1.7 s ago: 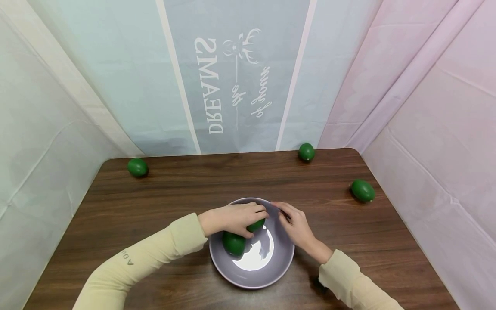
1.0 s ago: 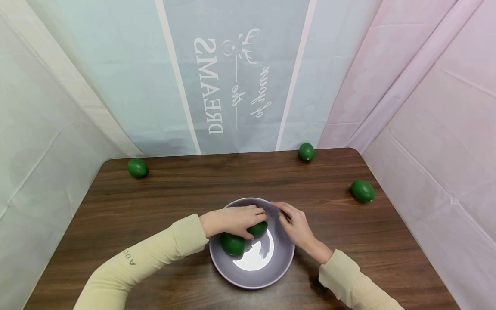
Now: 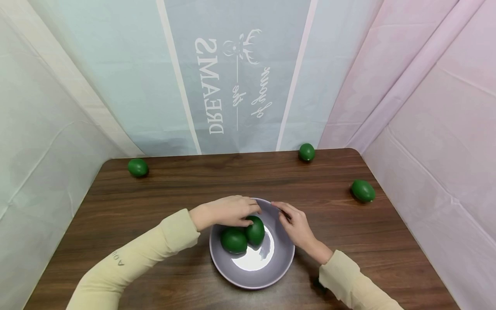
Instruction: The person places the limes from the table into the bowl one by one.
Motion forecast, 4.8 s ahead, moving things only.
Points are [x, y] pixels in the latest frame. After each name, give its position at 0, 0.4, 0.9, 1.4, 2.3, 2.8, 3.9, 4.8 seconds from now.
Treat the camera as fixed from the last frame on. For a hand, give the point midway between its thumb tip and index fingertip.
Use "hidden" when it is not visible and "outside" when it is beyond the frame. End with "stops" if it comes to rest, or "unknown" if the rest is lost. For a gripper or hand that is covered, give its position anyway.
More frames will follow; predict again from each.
left hand: [261, 221] [257, 213] [252, 205] [245, 201] [234, 192] [228, 189] [214, 179] [201, 174]

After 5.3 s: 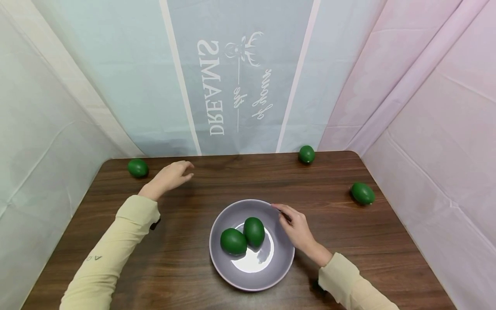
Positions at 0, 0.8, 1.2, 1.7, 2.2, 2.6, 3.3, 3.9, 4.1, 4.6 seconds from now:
left hand: [195, 172] [180, 166] [172, 164] [160, 161] [152, 160] [146, 160] [142, 162] [142, 164] stops

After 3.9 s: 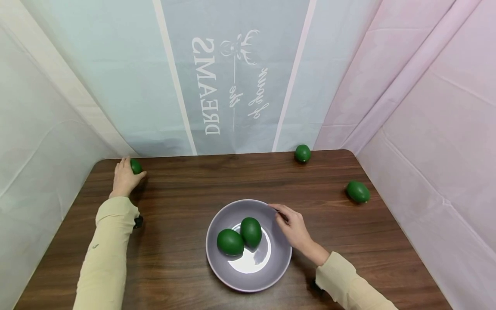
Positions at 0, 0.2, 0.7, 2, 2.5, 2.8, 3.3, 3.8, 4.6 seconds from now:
green lime: [133, 167] [134, 168] [136, 169] [143, 178] [144, 179] [145, 177] [149, 176] [154, 174] [162, 172]
left hand: [136, 164] [136, 165] [138, 167] [147, 175] [148, 176] [150, 175] [154, 173] [159, 171] [168, 170]

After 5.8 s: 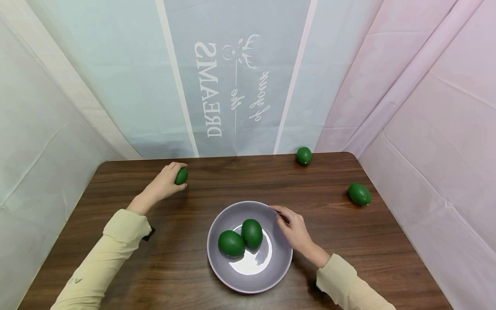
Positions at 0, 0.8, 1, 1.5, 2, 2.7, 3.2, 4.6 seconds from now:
green lime: [180, 177] [188, 178] [189, 179] [194, 181] [199, 183] [205, 187] [211, 191] [225, 207]
left hand: [188, 175] [196, 178] [198, 179] unknown

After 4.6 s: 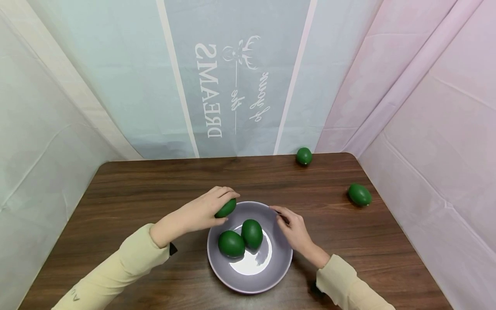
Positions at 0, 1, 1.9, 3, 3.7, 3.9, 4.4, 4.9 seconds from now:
green lime: [225, 207] [232, 218] [238, 231] [245, 249] [246, 261] [247, 265] [252, 268] [250, 264]
left hand: [236, 209] [243, 221] [250, 235] [255, 255] [256, 270] [256, 273] [258, 272] [255, 249]

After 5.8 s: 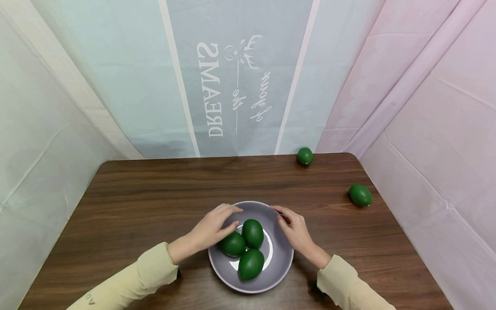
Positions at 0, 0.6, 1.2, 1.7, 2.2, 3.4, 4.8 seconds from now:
left hand: [244, 220] [239, 212] [234, 210] stops
right hand: [278, 214] [278, 214] [278, 214] [278, 214] [277, 212] [294, 214] [324, 212]

